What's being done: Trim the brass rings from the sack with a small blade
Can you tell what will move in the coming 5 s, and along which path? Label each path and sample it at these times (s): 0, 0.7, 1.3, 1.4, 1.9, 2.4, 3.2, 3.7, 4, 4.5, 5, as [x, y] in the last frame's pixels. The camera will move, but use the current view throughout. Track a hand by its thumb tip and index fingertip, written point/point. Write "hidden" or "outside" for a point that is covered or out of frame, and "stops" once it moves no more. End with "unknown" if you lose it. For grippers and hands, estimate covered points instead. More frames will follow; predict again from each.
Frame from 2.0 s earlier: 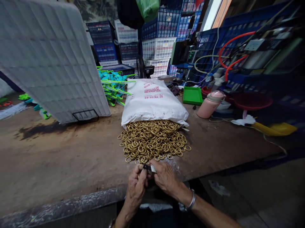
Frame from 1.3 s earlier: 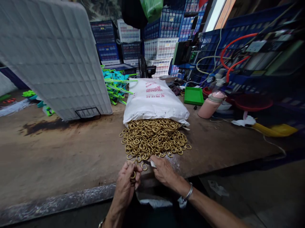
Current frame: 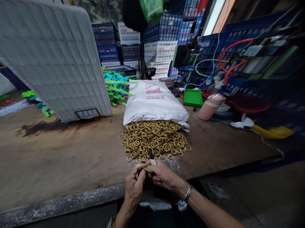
small blade with white handle: [152, 159] [154, 164] [152, 169] [155, 165] [156, 147] [158, 144] [155, 160] [154, 160] [156, 158] [151, 167] [152, 152]
left hand: [146, 169]/[147, 166] [147, 169]/[147, 178] [150, 170]/[148, 177] [151, 172]/[150, 179] [144, 168]/[146, 169] [145, 169]/[145, 173] [148, 163]/[148, 169] [148, 165]/[150, 168] [147, 165]/[148, 172] [147, 166]/[146, 173] [143, 173]/[148, 180]
right hand: [146, 169]/[147, 168] [148, 165]/[151, 171] [159, 173]/[153, 171] [162, 171]/[156, 168] [160, 149]/[157, 144] [160, 146]/[158, 145] [151, 162]/[150, 162] [147, 160]/[153, 166] [151, 158]/[154, 165] [158, 172]/[152, 170] [159, 157]/[154, 153]

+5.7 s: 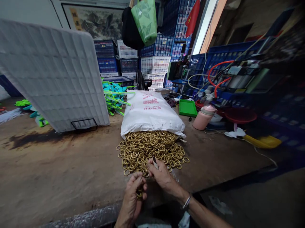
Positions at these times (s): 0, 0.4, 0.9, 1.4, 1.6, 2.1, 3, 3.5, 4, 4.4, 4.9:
small blade with white handle: [155, 163] [152, 169] [152, 172] [154, 174] [150, 180] [149, 179] [190, 160] [185, 159] [190, 173] [195, 188] [175, 186]
brass ring: hidden hidden hidden hidden hidden hidden hidden hidden hidden [185, 195] [169, 193]
left hand: [142, 176]/[142, 175] [143, 174]/[145, 181] [146, 178]/[147, 179] [147, 178]/[147, 183] [146, 178]/[145, 183] [147, 180]/[146, 187] [162, 207]/[160, 210] unknown
right hand: [148, 163]/[149, 169] [145, 168]/[147, 174] [146, 171]/[151, 179] [152, 175]/[153, 181] [156, 185]/[151, 183] [157, 183]/[151, 181] [190, 161]/[189, 159] [187, 162]/[186, 158] [190, 175]/[187, 170] [187, 190]/[185, 194] [168, 188]/[170, 199]

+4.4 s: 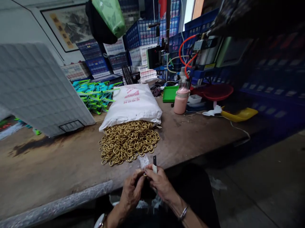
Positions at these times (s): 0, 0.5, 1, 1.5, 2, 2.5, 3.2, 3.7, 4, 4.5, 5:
small blade with white handle: [155, 166] [138, 167] [135, 172] [133, 171] [132, 172] [131, 175] [139, 151] [139, 149] [135, 163] [133, 166] [133, 173]
brass ring: [144, 173] [131, 173] [126, 171] [125, 174] [123, 173] [125, 174] [122, 179] [119, 184] hidden hidden hidden
brass ring: hidden hidden hidden hidden hidden hidden hidden hidden [127, 162] [126, 168] [124, 171]
left hand: [144, 178]/[147, 173] [131, 173]/[133, 181] [124, 172]/[126, 177] [123, 176]/[126, 184] [122, 174]/[126, 179] [123, 175]/[124, 182] [121, 179]/[127, 184] [120, 171]/[123, 175] [122, 165]/[126, 164] [125, 169]/[127, 178] [122, 169]/[124, 175]
right hand: [145, 169]/[147, 172] [131, 169]/[134, 177] [135, 174]/[132, 175] [138, 174]/[134, 174] [137, 177]/[130, 174] [136, 179]/[129, 178] [143, 154]/[139, 149] [141, 150]/[138, 149] [130, 162]/[130, 164] [127, 166]/[129, 171] [136, 176]/[131, 176]

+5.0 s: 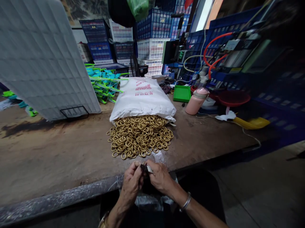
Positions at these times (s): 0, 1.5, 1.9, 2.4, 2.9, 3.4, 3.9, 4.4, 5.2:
small blade with white handle: [148, 168] [154, 156] [152, 156] [150, 160] [146, 165] [152, 154] [151, 152] [153, 157] [152, 154]
brass ring: hidden [148, 162] [144, 166] [142, 165] [140, 164] [136, 168] hidden hidden hidden
left hand: [142, 165]/[141, 171] [142, 162]/[142, 159] [142, 165]/[144, 165] [142, 163]/[143, 171] [141, 163]/[140, 170] [135, 165]/[137, 171] [134, 164]/[135, 167] [140, 167]/[143, 161] [146, 173]/[146, 170]
right hand: [152, 173]/[146, 172] [147, 159]/[149, 163] [145, 161]/[145, 166] [144, 159]/[146, 166] [151, 171]/[145, 169] [154, 157]/[154, 154] [155, 155]/[153, 154] [147, 162]/[147, 163] [145, 162]/[144, 161]

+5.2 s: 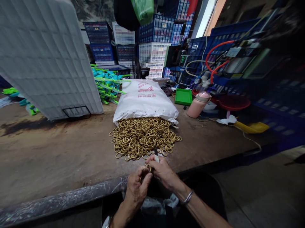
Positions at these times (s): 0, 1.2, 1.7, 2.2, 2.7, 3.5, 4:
small blade with white handle: [156, 156] [151, 166] [156, 159] [149, 161] [156, 158] [153, 160] [149, 163]
brass ring: hidden hidden [148, 163] [148, 162] [147, 162] [144, 163] [142, 165]
left hand: [151, 175]/[151, 172] [143, 165]/[144, 172] [143, 170]/[144, 176] [135, 166]/[137, 164] [141, 167]/[141, 163] [146, 166]/[143, 166] [145, 168]/[147, 168]
right hand: [149, 163]/[148, 163] [150, 167]/[148, 169] [161, 164]/[155, 162] [151, 163]/[149, 160] [150, 161]/[151, 163] [146, 162]/[147, 165] [144, 162]/[146, 168]

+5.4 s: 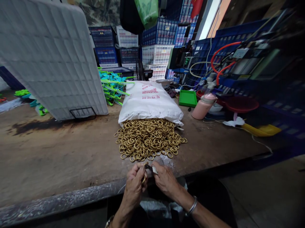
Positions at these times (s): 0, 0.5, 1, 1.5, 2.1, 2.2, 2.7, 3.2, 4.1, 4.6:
small blade with white handle: [152, 168] [152, 169] [150, 170] [157, 162] [154, 155] [154, 155] [160, 155] [163, 155] [156, 161] [157, 160]
bunch of brass rings: [144, 181] [142, 180] [145, 181] [147, 189] [137, 183] [137, 182] [139, 181] [144, 173] hidden hidden
brass ring: [145, 166] [144, 165] [144, 169] [150, 171] [141, 172] [141, 172] hidden hidden hidden hidden
left hand: [145, 165]/[144, 170] [143, 165]/[144, 169] [147, 167]/[146, 172] [148, 172]/[149, 177] [139, 168]/[140, 171] [138, 167]/[141, 167] [142, 168]/[142, 171] [147, 162]/[146, 163] [149, 164]/[150, 165] [150, 164]/[151, 168]
right hand: [158, 175]/[150, 170] [157, 174]/[151, 170] [157, 175]/[151, 171] [163, 167]/[158, 163] [156, 157]/[155, 153] [157, 157]/[156, 154] [160, 157]/[159, 158] [156, 157]/[157, 160] [150, 159]/[153, 165] [151, 159]/[153, 167]

